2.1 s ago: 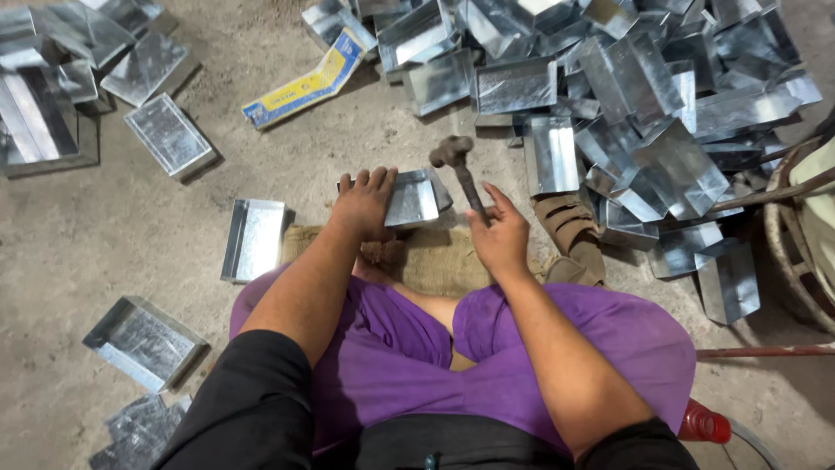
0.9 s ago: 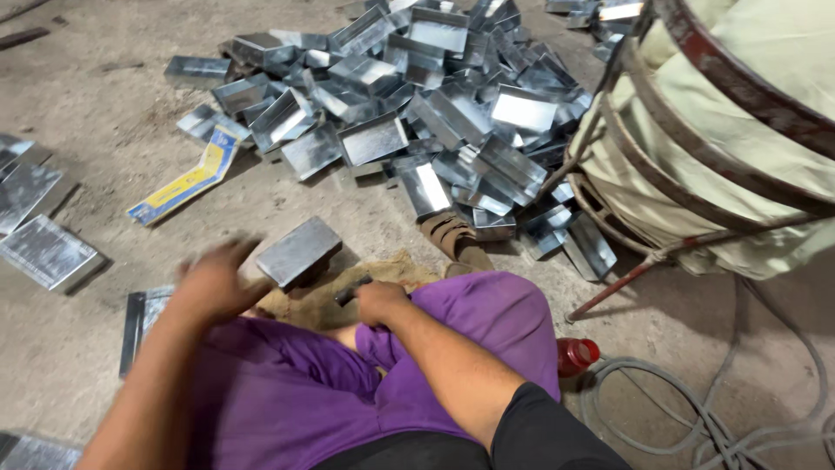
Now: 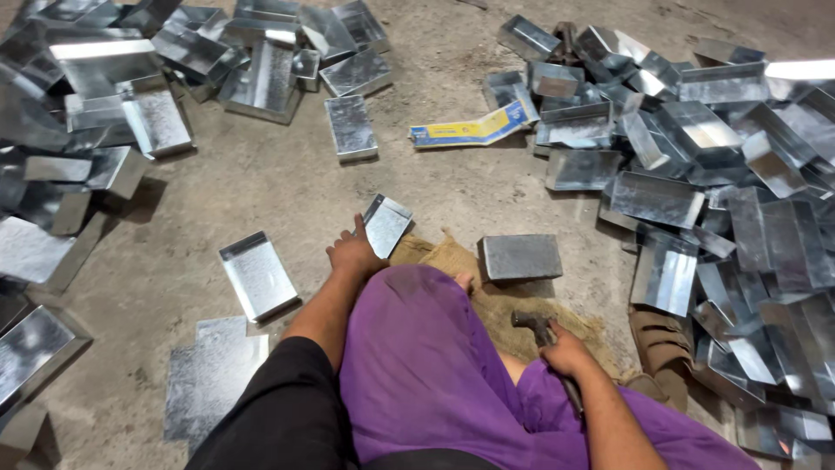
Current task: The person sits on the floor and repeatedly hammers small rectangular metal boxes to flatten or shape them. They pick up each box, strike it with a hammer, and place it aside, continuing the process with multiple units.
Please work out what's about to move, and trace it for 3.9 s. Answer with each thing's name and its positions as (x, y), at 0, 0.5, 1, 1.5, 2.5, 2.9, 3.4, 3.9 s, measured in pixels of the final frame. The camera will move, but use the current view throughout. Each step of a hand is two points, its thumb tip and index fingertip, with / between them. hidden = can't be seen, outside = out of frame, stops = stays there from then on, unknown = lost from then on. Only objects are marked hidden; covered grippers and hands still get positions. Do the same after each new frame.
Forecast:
ball-peen hammer: (553, 352) (598, 313) (718, 298) (637, 266) (575, 266) (593, 270) (610, 287) (628, 281)
rectangular sheet-metal box: (384, 226) (514, 219) (496, 227) (498, 237) (483, 244) (515, 234) (516, 241) (539, 239)
left hand: (391, 264)/(354, 211) (462, 247)/(482, 184) (485, 267)/(498, 200) (484, 265)/(487, 202) (487, 236)/(462, 216) (491, 267)/(493, 203) (492, 224)/(493, 216) (505, 239)/(514, 219)
right hand: (543, 352)/(551, 318) (588, 310)/(623, 285) (654, 302)/(661, 304) (614, 289)/(628, 277) (567, 285)/(574, 270) (578, 292)/(589, 274) (594, 290)/(601, 277) (608, 300)/(626, 286)

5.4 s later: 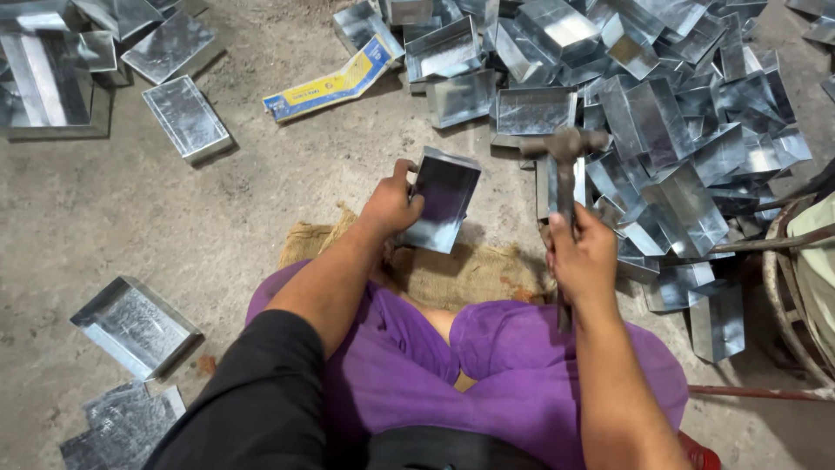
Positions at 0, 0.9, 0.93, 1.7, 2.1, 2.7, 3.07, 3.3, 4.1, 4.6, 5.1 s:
ball-peen hammer: (565, 196) (477, 227) (463, 228) (447, 232) (457, 233) (478, 244) (524, 215) (648, 171) (682, 135) (502, 195) (496, 203)
rectangular sheet-metal box: (438, 200) (403, 191) (404, 190) (405, 189) (404, 193) (407, 220) (434, 186) (446, 194) (399, 196) stops
left hand: (416, 197)/(411, 167) (379, 187)/(378, 179) (379, 187)/(378, 179) (377, 191)/(376, 183) (380, 190)/(378, 182) (401, 193)/(388, 191) (410, 183)/(411, 157) (411, 200)/(419, 171) (412, 190)/(427, 185) (414, 188)/(421, 185) (412, 186)/(427, 181)
right hand: (551, 219)/(551, 206) (475, 249)/(483, 224) (468, 253)/(474, 230) (455, 262)/(463, 237) (463, 259)/(465, 244) (473, 261)/(476, 254) (517, 241)/(527, 223) (603, 216)/(598, 219) (650, 193)/(643, 185) (505, 228)/(512, 210) (497, 229)/(499, 218)

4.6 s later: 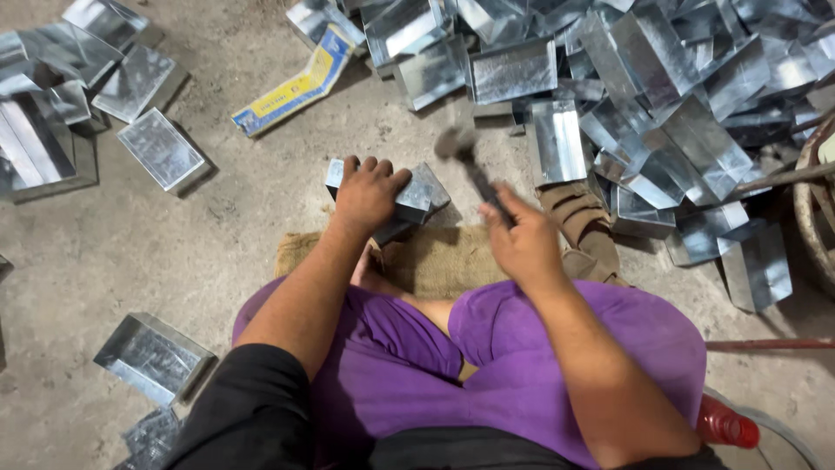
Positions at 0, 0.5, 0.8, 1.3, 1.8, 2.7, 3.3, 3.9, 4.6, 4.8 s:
ball-peen hammer: (478, 178) (478, 185) (484, 187) (453, 195) (463, 207) (564, 157) (479, 178) (496, 198) (501, 214) (486, 226)
rectangular sheet-metal box: (378, 191) (380, 194) (396, 198) (391, 204) (386, 198) (381, 216) (372, 208) (398, 203) (418, 177) (414, 174)
left hand: (394, 183)/(402, 178) (390, 182)/(407, 173) (414, 207)/(399, 161) (385, 240)/(398, 169) (377, 236)/(382, 164) (383, 219)/(366, 176) (378, 217)/(356, 178) (387, 186)/(378, 177) (392, 169)/(382, 150) (390, 165)/(377, 148)
right hand: (484, 213)/(491, 192) (481, 212)/(484, 200) (483, 208)/(494, 191) (461, 217)/(468, 197) (462, 223)/(464, 211) (556, 200)/(554, 187) (479, 209)/(476, 208) (488, 202)/(485, 208) (495, 216)/(494, 222) (481, 229)/(481, 234)

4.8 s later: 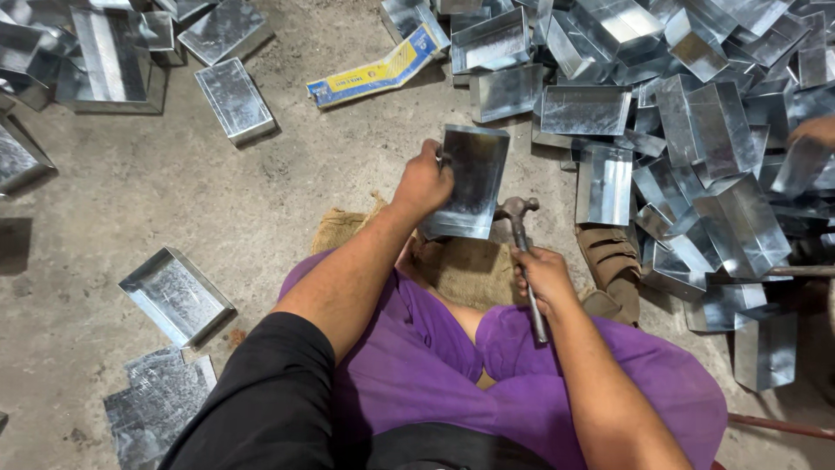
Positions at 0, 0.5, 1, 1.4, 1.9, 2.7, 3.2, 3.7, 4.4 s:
ball-peen hammer: (523, 248) (527, 242) (463, 200) (554, 209) (496, 224) (486, 307) (485, 290) stops
rectangular sheet-metal box: (466, 181) (440, 227) (429, 233) (445, 186) (427, 157) (444, 192) (664, 169) hidden hidden
rectangular sheet-metal box: (176, 296) (176, 296) (176, 296) (176, 296) (176, 296) (176, 296) (176, 296) (176, 296) (156, 296)
left hand: (445, 167)/(437, 148) (429, 205)/(424, 197) (429, 219)/(414, 211) (427, 165)/(414, 158) (408, 158)/(387, 151) (430, 180)/(424, 175) (438, 190)/(428, 182) (329, 239)/(330, 243) (235, 278)/(152, 280)
right hand: (515, 250)/(513, 255) (518, 246)/(515, 249) (470, 221)/(473, 212) (550, 232)/(547, 225) (499, 248)/(503, 235) (489, 253)/(501, 243) (699, 209)/(650, 188) (612, 227)/(595, 214) (551, 210)/(538, 209)

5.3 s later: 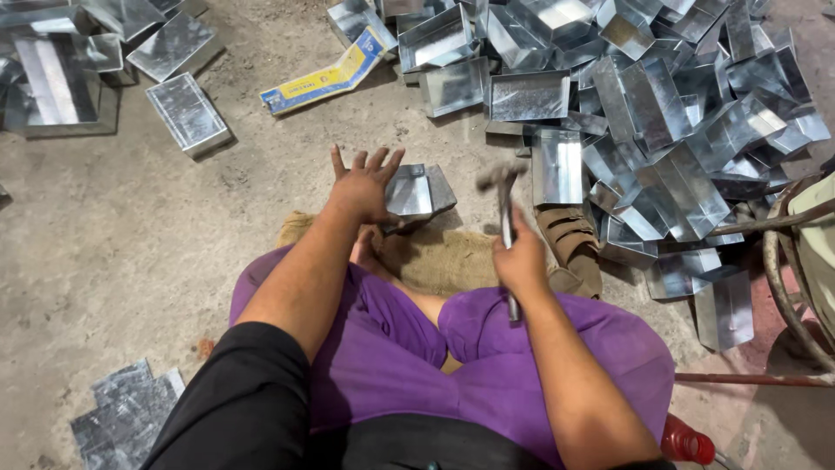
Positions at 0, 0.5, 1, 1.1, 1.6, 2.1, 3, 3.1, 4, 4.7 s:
ball-peen hammer: (505, 222) (473, 212) (470, 208) (478, 202) (472, 215) (477, 237) (549, 162) (547, 161) (670, 114) (539, 168)
rectangular sheet-metal box: (389, 191) (402, 184) (409, 188) (411, 187) (415, 188) (425, 184) (393, 174) (394, 173) (428, 185) (396, 174)
left hand: (398, 228)/(398, 151) (401, 224)/(395, 159) (400, 223)/(391, 159) (402, 222)/(391, 160) (402, 223)/(392, 159) (388, 169)/(396, 160) (404, 178)/(409, 175) (406, 176)/(410, 175) (410, 191)/(415, 162) (403, 176)/(413, 173)
right hand: (498, 241)/(517, 203) (481, 246)/(482, 217) (482, 242)/(483, 212) (486, 237)/(489, 210) (483, 248)/(483, 219) (482, 267)/(485, 260) (531, 216)/(537, 204) (524, 219)/(532, 201) (591, 191)/(618, 173) (536, 227)/(553, 203)

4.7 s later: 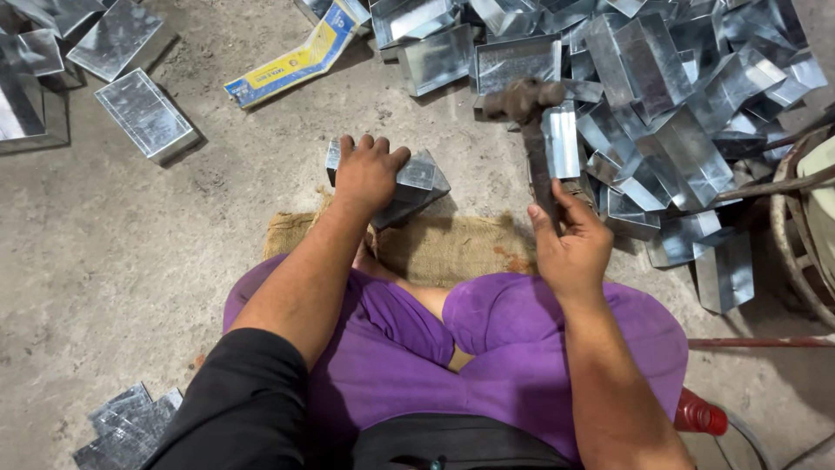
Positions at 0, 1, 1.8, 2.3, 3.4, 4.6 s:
ball-peen hammer: (535, 150) (505, 169) (653, 144) (473, 181) (509, 156) (475, 111)
rectangular sheet-metal box: (381, 171) (395, 185) (372, 195) (382, 188) (374, 174) (430, 174)
left hand: (390, 165)/(401, 160) (411, 196)/(388, 143) (375, 191)/(353, 176) (386, 214)/(361, 142) (377, 167)/(394, 147) (396, 183)/(401, 156)
right hand: (535, 211)/(552, 184) (509, 217)/(522, 192) (580, 213)/(603, 206) (483, 226)/(492, 204) (509, 212)/(521, 188) (482, 174)/(490, 148)

